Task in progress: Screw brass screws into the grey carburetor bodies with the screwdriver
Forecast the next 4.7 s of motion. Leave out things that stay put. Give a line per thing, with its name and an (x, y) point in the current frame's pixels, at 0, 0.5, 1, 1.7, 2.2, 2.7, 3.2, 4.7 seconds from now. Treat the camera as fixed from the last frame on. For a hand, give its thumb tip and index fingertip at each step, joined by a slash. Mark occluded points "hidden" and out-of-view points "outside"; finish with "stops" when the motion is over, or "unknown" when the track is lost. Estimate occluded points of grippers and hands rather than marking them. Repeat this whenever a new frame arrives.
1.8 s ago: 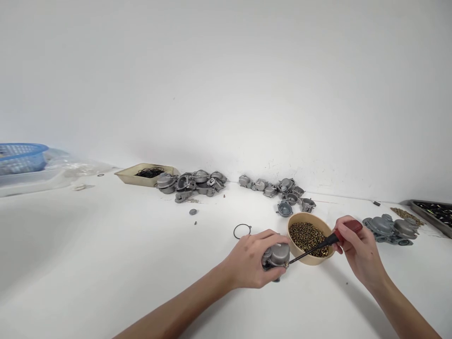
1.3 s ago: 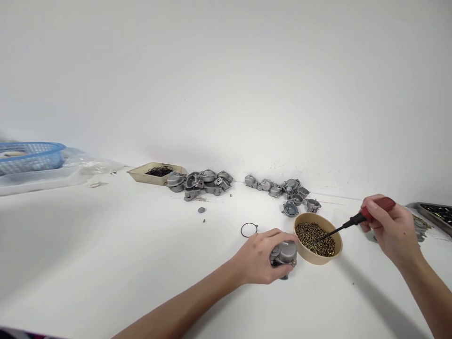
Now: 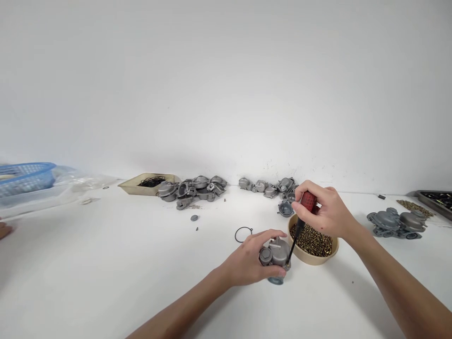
red-handled screwdriver: (300, 227) (298, 232) (290, 236) (291, 238) (293, 237) (292, 236) (291, 237) (288, 239)
left hand: (289, 276)/(286, 238) (288, 274)/(285, 239) (288, 271)/(285, 241) (285, 270)/(285, 244) (285, 271)/(285, 245) (284, 270)/(286, 244) (284, 271)/(286, 244) (283, 277)/(284, 247)
right hand: (295, 204)/(301, 205) (298, 220)/(287, 210) (292, 228)/(271, 207) (292, 229)/(275, 214) (295, 226)/(277, 208) (291, 228)/(279, 211) (293, 228)/(278, 217) (297, 226)/(279, 213)

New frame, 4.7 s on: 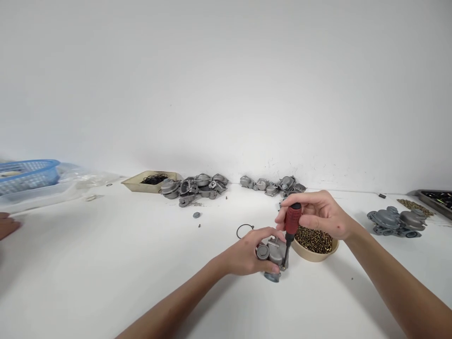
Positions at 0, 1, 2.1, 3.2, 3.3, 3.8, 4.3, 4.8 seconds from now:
red-handled screwdriver: (290, 234) (288, 233) (308, 209) (301, 219) (300, 219) (300, 223) (298, 227) (301, 232)
left hand: (284, 272)/(284, 244) (285, 267)/(284, 238) (276, 270)/(286, 260) (278, 277)/(285, 263) (278, 277)/(285, 263) (279, 278)/(285, 263) (286, 271)/(286, 260) (288, 276)/(295, 248)
right hand: (298, 222)/(281, 209) (290, 224)/(278, 207) (310, 198)/(307, 181) (302, 209)/(295, 191) (301, 209)/(294, 192) (303, 213)/(295, 199) (296, 220)/(285, 200) (302, 223)/(285, 207)

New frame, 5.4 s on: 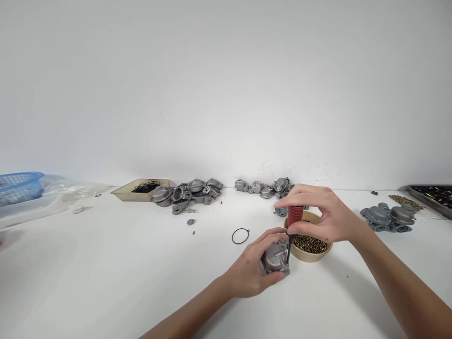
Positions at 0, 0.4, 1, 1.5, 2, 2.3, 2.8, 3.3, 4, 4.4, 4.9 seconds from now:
red-handled screwdriver: (292, 234) (292, 236) (289, 235) (286, 238) (289, 240) (287, 239) (289, 236) (288, 237) (289, 236) (298, 232) (311, 249)
grey carburetor body: (275, 258) (275, 260) (274, 259) (274, 261) (273, 260) (273, 259) (273, 259) (273, 259) (274, 258) (276, 254) (267, 266)
left hand: (281, 275)/(287, 240) (279, 277)/(290, 238) (286, 278)/(285, 242) (286, 277)/(284, 243) (285, 277)/(283, 242) (286, 278)/(284, 242) (286, 277)/(284, 243) (286, 276)/(285, 244) (285, 274)/(286, 242) (289, 277)/(286, 238) (279, 287)/(287, 258)
right hand: (288, 228)/(276, 210) (291, 232)/(274, 213) (285, 232)/(272, 214) (286, 235)/(269, 216) (286, 240)/(272, 220) (288, 230)/(271, 216) (283, 234)/(275, 215) (288, 227)/(269, 213) (286, 245)/(279, 217) (297, 229)/(301, 221) (325, 244)/(323, 245)

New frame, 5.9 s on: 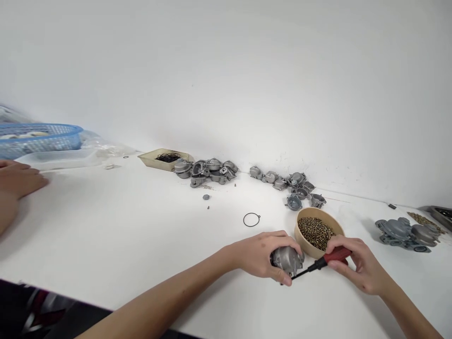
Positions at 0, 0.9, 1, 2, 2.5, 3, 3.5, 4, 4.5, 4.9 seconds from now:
red-handled screwdriver: (318, 265) (329, 249) (329, 248) stops
grey carburetor body: (285, 261) (281, 254) stops
left hand: (300, 290)/(303, 257) (295, 250)/(296, 251) (294, 250)/(295, 251) (295, 253)/(301, 247) (295, 249)/(303, 245) (298, 250)/(294, 248) stops
right hand: (329, 257)/(329, 257) (344, 239)/(342, 239) (345, 238)/(342, 239) (342, 237)/(339, 236) (342, 238)/(338, 237) (341, 240)/(339, 237) (335, 230)/(340, 242) (339, 237)/(337, 240) (338, 233)/(337, 243) (336, 232)/(338, 244)

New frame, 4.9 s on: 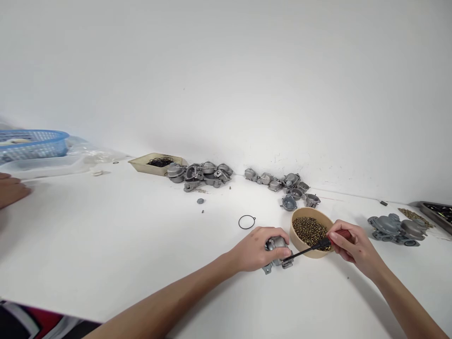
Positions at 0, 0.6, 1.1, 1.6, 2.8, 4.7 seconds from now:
red-handled screwdriver: (319, 245) (319, 246) (318, 246) (317, 246) (322, 224) (322, 224)
left hand: (294, 249)/(289, 248) (295, 249)/(288, 248) (291, 244)/(286, 245) (294, 250)/(289, 250) (288, 261)/(287, 243) (284, 257)/(291, 256)
right hand: (328, 230)/(331, 242) (332, 234)/(331, 242) (328, 228)/(338, 244) (326, 227)/(333, 242) (325, 230)/(323, 224) unknown

